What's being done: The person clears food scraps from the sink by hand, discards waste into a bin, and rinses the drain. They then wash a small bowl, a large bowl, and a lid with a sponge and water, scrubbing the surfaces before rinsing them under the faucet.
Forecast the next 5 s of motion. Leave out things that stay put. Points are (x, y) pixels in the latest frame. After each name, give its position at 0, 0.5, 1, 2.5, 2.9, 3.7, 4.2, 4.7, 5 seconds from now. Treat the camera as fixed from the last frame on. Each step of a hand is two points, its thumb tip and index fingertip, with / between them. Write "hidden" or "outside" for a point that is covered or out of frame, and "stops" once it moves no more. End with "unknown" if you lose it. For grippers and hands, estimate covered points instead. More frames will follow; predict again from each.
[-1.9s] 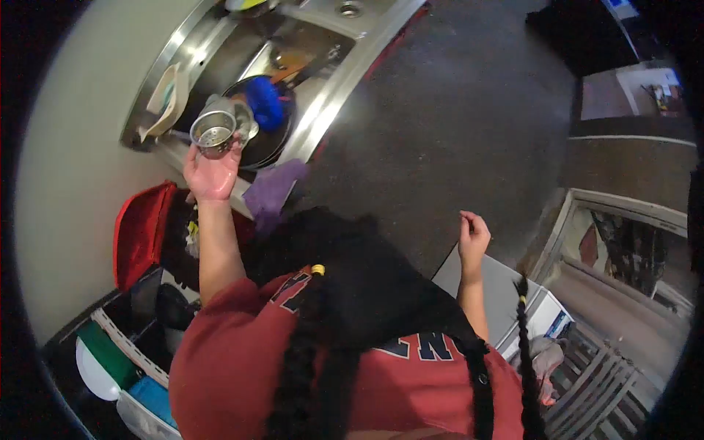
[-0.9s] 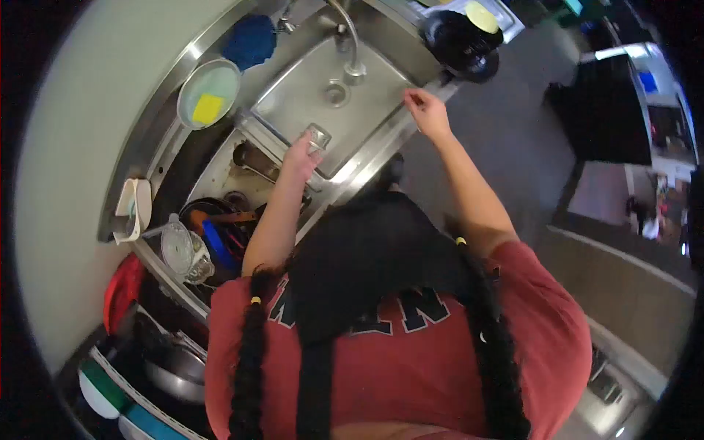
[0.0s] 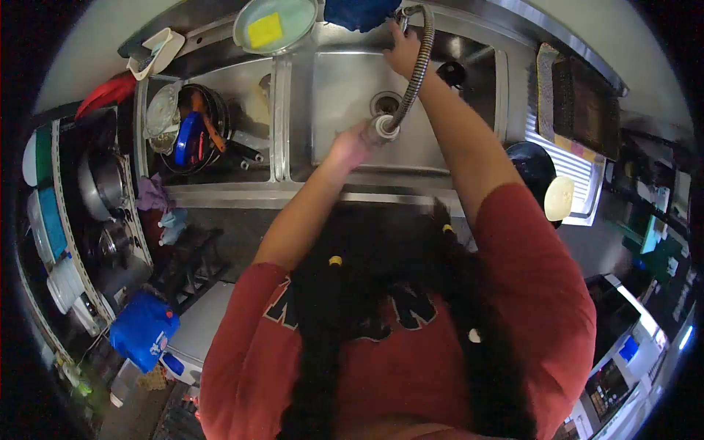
metal sink strainer basket: (372, 133) (374, 138) (368, 133) (377, 130) (359, 132) (325, 156) stops
flexible metal faucet: (421, 64) (427, 75) (427, 75) (427, 75) (399, 75) (381, 58) (458, 43) (496, 63) (496, 85)
left hand: (365, 115)/(379, 116) (368, 138)/(373, 126) (364, 134)/(366, 134) (370, 111)/(389, 113) (356, 109)/(374, 113) (326, 143)/(328, 139) (328, 137)/(331, 137) stops
right hand: (388, 44)/(394, 22) (379, 120)/(376, 118) (372, 114)/(374, 111) (417, 128)/(419, 117) (353, 138)/(359, 132) (317, 75)/(315, 69) (426, 69)/(424, 61) (481, 86)/(483, 81) (483, 115)/(486, 111)

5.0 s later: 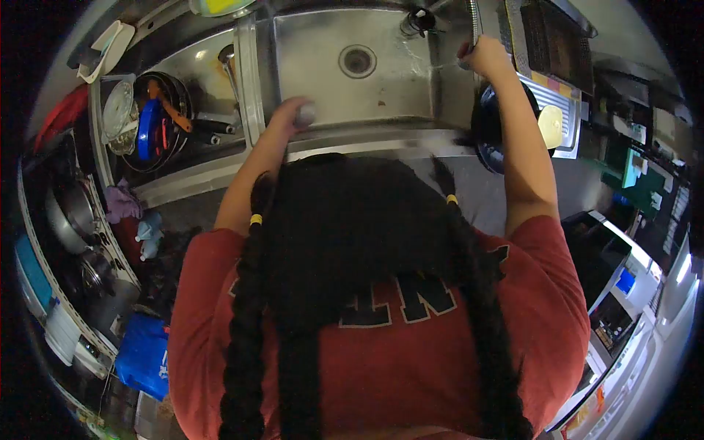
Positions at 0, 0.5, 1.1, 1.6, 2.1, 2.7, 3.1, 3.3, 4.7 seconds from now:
metal sink strainer basket: (306, 112) (304, 112) (304, 115) (298, 114) (302, 113) (304, 111) (304, 113) (303, 114) (361, 60)
flexible metal faucet: (476, 22) (468, 36) (416, 31) (367, 22) (342, 8) (398, 12) (415, 35) (429, 39) outside
left hand: (306, 94)/(308, 96) (304, 94)/(306, 95) (306, 92)/(308, 93) (299, 95)/(299, 96) (298, 93)/(301, 92) (301, 92)/(303, 93) (306, 94)/(307, 95) (304, 93)/(307, 95) (375, 56)/(374, 40)
right hand: (467, 50)/(469, 46) (460, 78)/(460, 72) (401, 85)/(397, 79) (322, 68)/(319, 61) (304, 25)/(302, 20) (350, 37)/(348, 30) (382, 81)/(379, 75) (411, 87)/(407, 81) (388, 60)/(375, 51)

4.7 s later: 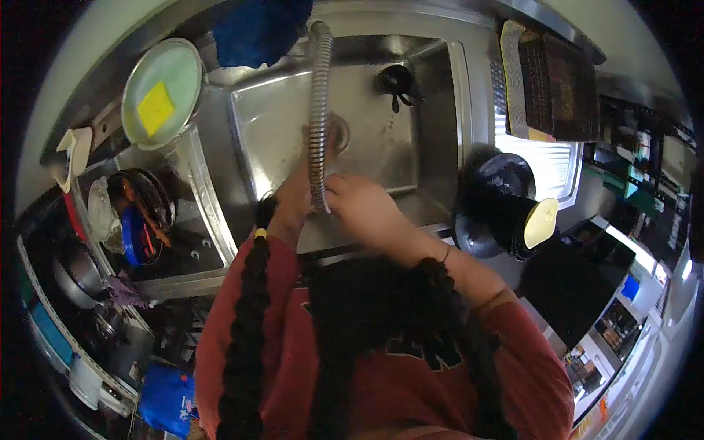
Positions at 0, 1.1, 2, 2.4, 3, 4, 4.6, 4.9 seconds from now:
flexible metal faucet: (319, 115) (347, 125) (323, 174) (323, 174) (323, 174) (323, 174) (323, 174) (334, 136)
stack of black dishes topped with a cream bowl: (506, 209) (506, 209) (502, 212) (491, 207) (383, 167) (286, 125) (278, 125) (281, 127)
left hand: (342, 140)/(340, 119) (318, 228)/(324, 192) (477, 222)/(467, 210) (462, 226)/(459, 203) (341, 208)/(337, 190) (266, 155)/(261, 153) (254, 161)/(236, 143) (318, 225)/(331, 197)
right hand: (339, 206)/(322, 195) (310, 42)/(305, 40) (555, 232)/(544, 217) (537, 235)/(523, 221) (433, 190)/(414, 172) (292, 118)/(286, 109) (309, 98)/(324, 79) (347, 88)/(336, 82)

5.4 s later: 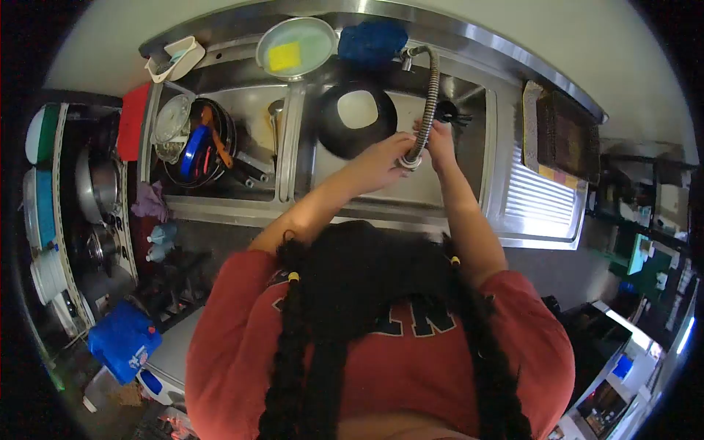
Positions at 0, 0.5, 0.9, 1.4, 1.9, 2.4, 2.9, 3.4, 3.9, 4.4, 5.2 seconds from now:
dark blue cloth: (371, 42) (371, 42) (376, 41) (428, 100) (421, 177) (382, 186) (370, 164) (381, 183) (368, 178) (369, 183) (377, 153)
left hand: (408, 172)/(418, 146) (371, 172)/(383, 141) (362, 95)/(372, 88) (393, 79)/(389, 64) (408, 64)/(410, 72) (385, 155)/(391, 162) (390, 160)/(382, 156) (384, 155)/(390, 160) (368, 160)/(373, 168) (365, 155)/(359, 162) (372, 150)/(382, 154)
right hand: (424, 119)/(418, 118) (373, 57)/(371, 64) (372, 56)/(370, 68) (434, 123)/(429, 121) (435, 174)/(429, 172) (385, 166)/(389, 156) (376, 155)/(376, 155) (385, 155)/(389, 154) (368, 174)/(372, 162) (376, 160)/(378, 153) (369, 149)/(383, 140)

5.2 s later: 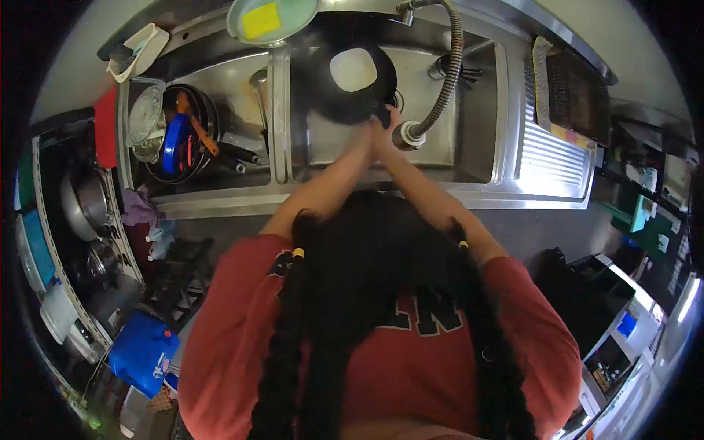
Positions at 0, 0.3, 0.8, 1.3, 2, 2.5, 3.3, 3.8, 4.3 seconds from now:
dark blue cloth: (381, 117) (387, 125) (343, 140) (331, 157) (330, 141) (360, 143) (370, 135) (366, 138) (352, 122)
yellow and green sponge: (261, 20) (261, 20) (261, 20) (261, 20) outside (389, 144) (397, 140) (391, 141) hidden
left hand: (374, 114)/(386, 117) (389, 121)/(381, 129) (354, 140)/(342, 146) (340, 141)/(338, 135) (329, 140)/(331, 133) (358, 129)/(363, 130) (362, 124)/(366, 126) (358, 128)/(369, 131) (358, 118)/(358, 134)
right hand: (372, 114)/(386, 102) (387, 105)/(388, 112) (374, 134)/(375, 132) (286, 68)/(283, 48) (242, 15)/outside (395, 123)/(380, 125) (382, 138)/(374, 134) (377, 130)/(369, 129) (356, 136)/(365, 131)

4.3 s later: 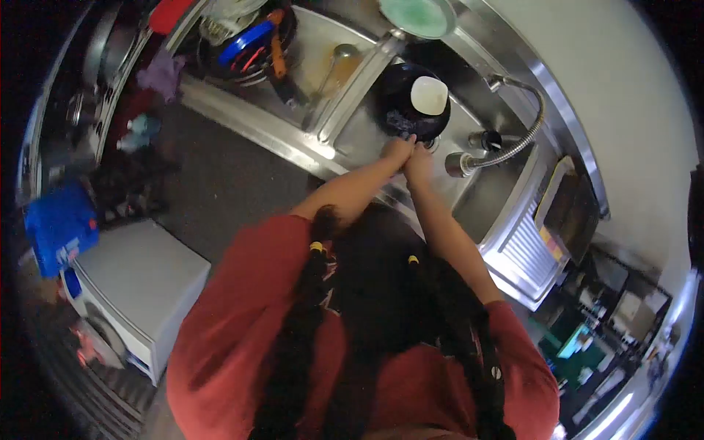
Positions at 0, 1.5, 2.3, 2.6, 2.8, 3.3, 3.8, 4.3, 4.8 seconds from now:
dark blue cloth: (407, 132) (412, 170) (407, 164) (417, 169) (420, 174) (422, 171) (430, 176) stops
left hand: (415, 133)/(402, 146) (429, 139)/(434, 152) (420, 141)/(408, 141) (432, 144)/(429, 156) (436, 146)/(438, 153) (441, 140)/(445, 145) (454, 171)/(456, 162) (446, 179)/(449, 165) (456, 181)/(458, 160)
right hand: (405, 145)/(413, 146) (436, 153)/(448, 156) (439, 157)/(446, 156) (424, 161)/(435, 148) (423, 166)/(435, 155) (426, 174)/(437, 162) (443, 166)/(429, 164) (446, 151)/(432, 143) (433, 140)/(426, 139)

